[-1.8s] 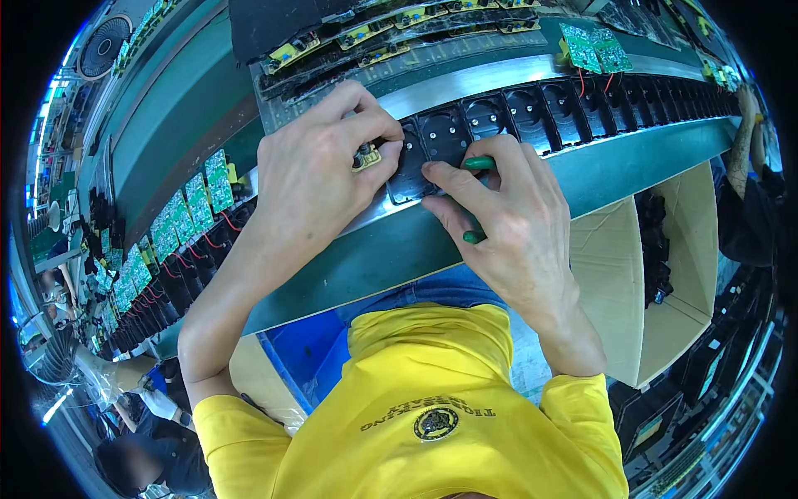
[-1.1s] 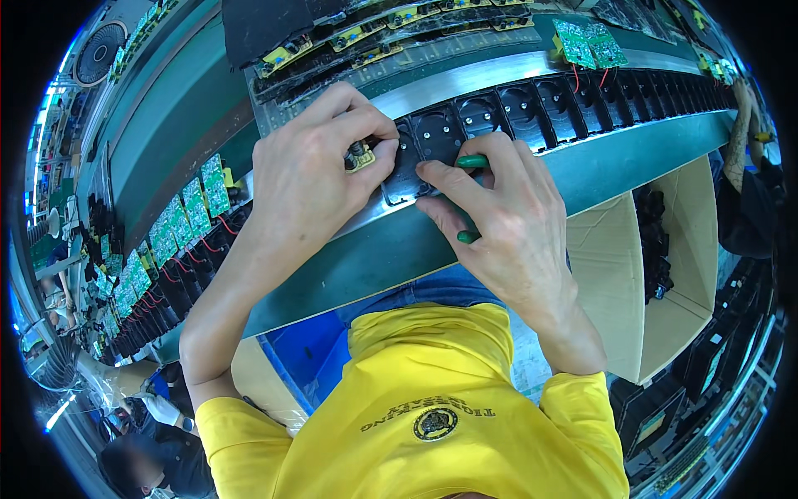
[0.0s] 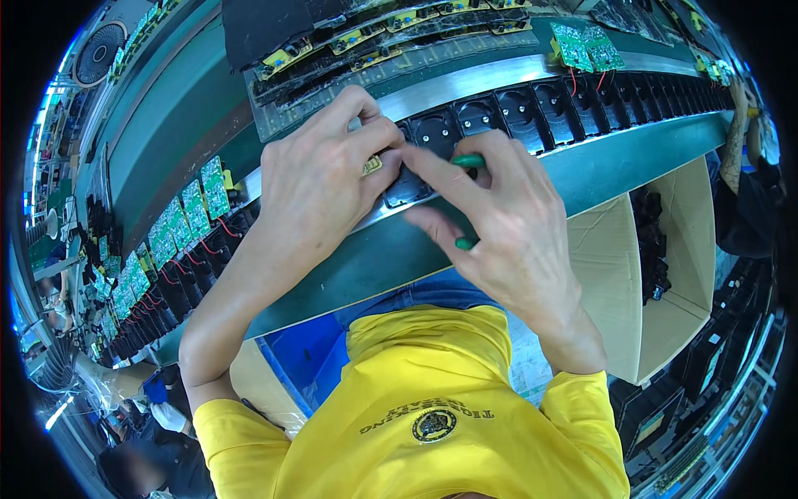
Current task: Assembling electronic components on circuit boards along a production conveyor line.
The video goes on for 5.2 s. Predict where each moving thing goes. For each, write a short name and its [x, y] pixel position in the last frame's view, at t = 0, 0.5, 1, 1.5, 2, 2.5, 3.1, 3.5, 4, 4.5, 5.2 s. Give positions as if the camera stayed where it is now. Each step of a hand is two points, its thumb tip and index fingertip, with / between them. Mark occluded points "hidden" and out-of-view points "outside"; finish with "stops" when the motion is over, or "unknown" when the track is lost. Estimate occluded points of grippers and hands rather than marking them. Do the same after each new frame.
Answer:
green-handled pliers: [470, 196] [423, 94] [415, 87] [452, 201] hidden hidden [680, 144] [683, 126] [638, 119] [540, 186] [449, 203]
green circuit board with wires: [370, 163] [366, 164] [366, 157] [376, 92] [225, 171] [196, 206] [209, 186] [221, 169] stops
green circuit board with wires: hidden hidden hidden hidden hidden hidden outside outside [452, 108] [327, 211] [297, 165]
black plastic housing: [403, 175] [403, 175] [403, 175] [396, 171] [311, 213] [259, 242] [262, 236] [263, 232] [263, 232] [263, 232] hidden
left hand: [383, 149]/[379, 151] [380, 160]/[379, 158] [378, 159]/[370, 151] [383, 102]/[406, 52] [280, 217]/[290, 193] [306, 215]/[283, 191] outside outside [473, 161]/[495, 69] [381, 188]/[381, 168] [335, 164]/[326, 163]
right hand: [431, 200]/[418, 163] [424, 24]/[388, 28] [390, 25]/[357, 45] [439, 201]/[427, 182] [661, 97]/[656, 73] [658, 98]/[658, 84] [657, 118]/[662, 112] [628, 102]/[644, 68] [507, 131]/[527, 92] [399, 184]/[417, 148] [406, 207]/[401, 183]

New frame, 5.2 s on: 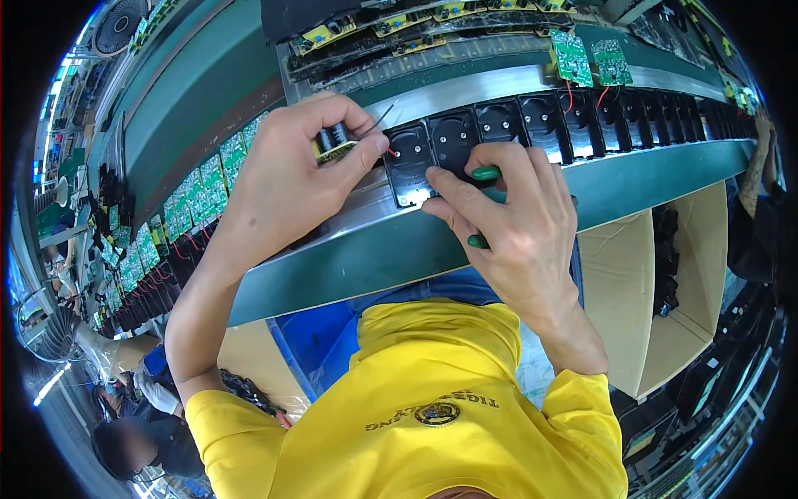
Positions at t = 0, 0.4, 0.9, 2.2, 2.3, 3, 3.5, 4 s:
green-handled pliers: [486, 200] [489, 201] [542, 148] [411, 122] [413, 122] [487, 201] [486, 202] hidden
green circuit board with wires: [334, 145] [335, 147] [342, 163] [354, 165] [355, 166] [358, 159] [368, 158] [371, 157]
left hand: [375, 147]/[365, 146] [373, 148]/[363, 145] [358, 153]/[370, 149] [364, 149]/[376, 151] [364, 150]/[375, 151] [390, 150]/[390, 148] [384, 146]/[388, 142] [396, 144]/[394, 145]
right hand: [442, 199]/[440, 174] [443, 199]/[443, 177] [465, 135]/[455, 58] [411, 17]/[380, 58] [417, 12]/[385, 52] [454, 197]/[448, 170] [451, 197]/[445, 173] unknown

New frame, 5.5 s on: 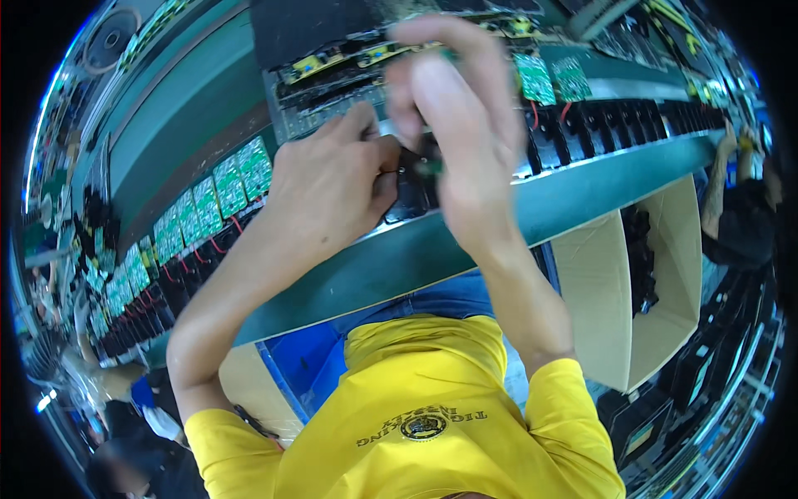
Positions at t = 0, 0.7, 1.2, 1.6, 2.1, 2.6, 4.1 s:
green-handled pliers: [430, 143] [496, 216] [579, 178] [623, 166] [631, 158] [586, 197] [497, 204]
green circuit board with wires: [378, 178] [302, 161] [297, 140] stops
green circuit board with wires: hidden hidden outside outside [481, 151] [392, 141] [377, 148]
black plastic housing: [411, 190] [324, 217] [327, 211] [327, 211] hidden hidden hidden
left hand: [379, 171]/[372, 170] [326, 184]/[341, 144] outside outside [507, 192]/[512, 101] [468, 143]/[454, 133] [392, 157]/[388, 151]
right hand: [408, 85]/[383, 76] [447, 214]/[447, 182] [525, 174]/[531, 137] [554, 161]/[573, 118] [525, 161]/[544, 124] [490, 189]/[514, 156] [456, 205]/[461, 180]

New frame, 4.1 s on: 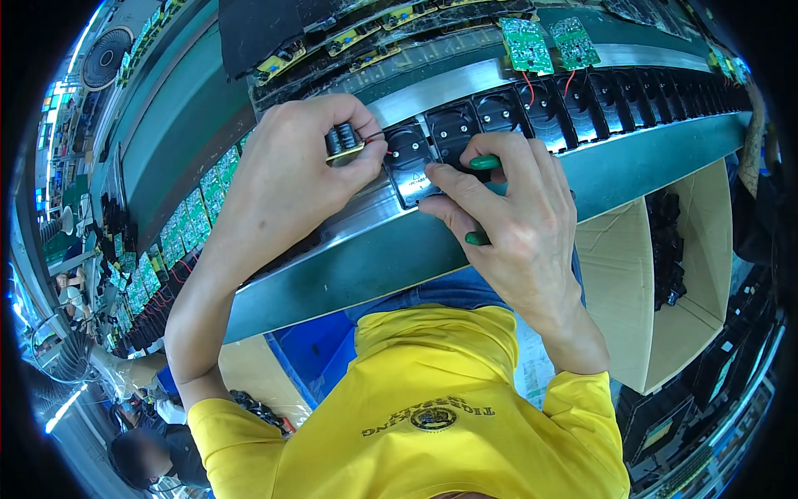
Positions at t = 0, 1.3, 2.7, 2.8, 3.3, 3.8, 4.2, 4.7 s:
green-handled pliers: [484, 195] [438, 96] [498, 196] [498, 197] [507, 127] [432, 90] [495, 137] [569, 165]
green circuit board with wires: [345, 145] [365, 162] [374, 153] [374, 152] [389, 156] [402, 155] [395, 156] [353, 80]
black plastic housing: [413, 163] [413, 163] [413, 163] [413, 163] [413, 163] [413, 163] [413, 163] [399, 178]
left hand: [362, 153]/[358, 146] [366, 155]/[382, 152] [395, 140]/[390, 144] [395, 141]/[390, 145] [398, 147]/[395, 147] [403, 150]/[397, 148] [388, 156]/[383, 148] [370, 153]/[397, 117]
right hand: [439, 197]/[439, 171] [463, 7]/[410, 39] [454, 196]/[455, 175] [454, 196]/[455, 176] [497, 52]/[404, 29] [449, 3]/[383, 23] [421, 109]/[391, 86] [528, 150]/[536, 118]

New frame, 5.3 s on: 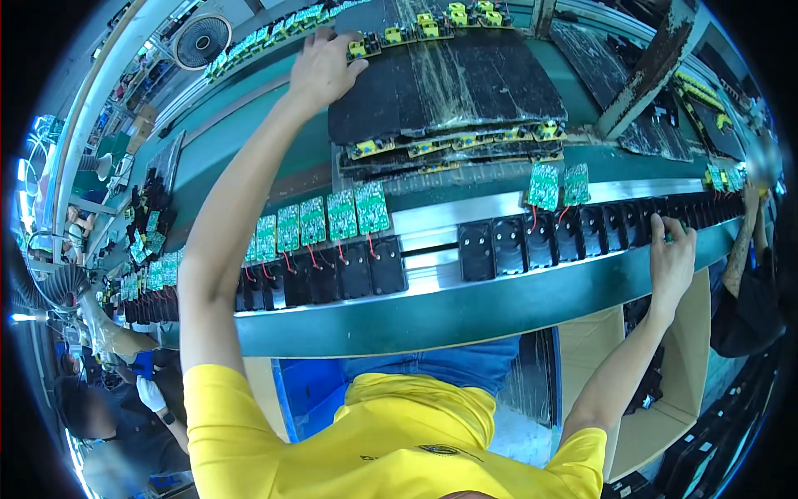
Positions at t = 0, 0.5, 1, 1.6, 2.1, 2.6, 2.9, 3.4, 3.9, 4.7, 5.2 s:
green-handled pliers: [671, 236] [637, 223] [585, 251] [512, 288] [508, 290] [509, 289] [509, 288] [523, 226] [486, 223] [513, 288] [512, 287]
green circuit board with wires: [362, 47] [387, 75] [470, 256] [430, 222] [433, 223] [433, 224] [439, 228] [432, 243] [430, 239] [440, 235] [450, 239]
left hand: [355, 60]/[356, 43] [391, 91]/[397, 54] [468, 282]/[500, 228] [441, 231]/[433, 228] [441, 232]/[435, 227] [440, 231]/[434, 227] [443, 234]/[439, 229] [433, 239]/[445, 234] [436, 238]/[447, 234] [455, 232]/[451, 231] [458, 231]/[453, 230]
right hand: [657, 218]/[664, 222] [593, 213]/[609, 178] [493, 248]/[507, 214] [480, 282]/[488, 263] [478, 282]/[483, 265] unknown

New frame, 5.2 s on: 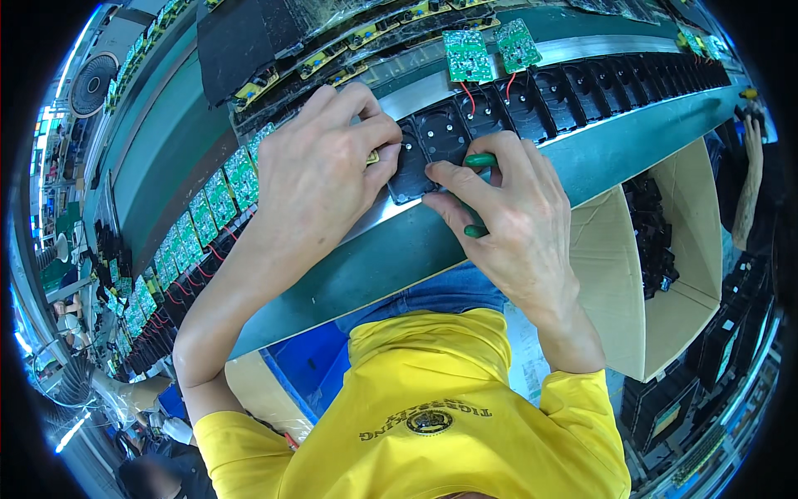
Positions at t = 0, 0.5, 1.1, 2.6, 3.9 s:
green-handled pliers: [478, 192] [516, 135] [391, 101] [594, 174] [604, 226]
green circuit board with wires: [372, 157] [368, 160] [364, 155] [274, 140] [274, 140]
green circuit board with wires: hidden hidden hidden [187, 6] [346, 301]
left hand: [385, 144]/[379, 145] [388, 145]/[382, 146] [377, 153]/[371, 152] outside [453, 302]/[449, 289]
right hand: [442, 194]/[438, 171] [435, 127]/[394, 79] [392, 23]/[358, 59] [522, 186]/[513, 140] [496, 274]/[501, 259]

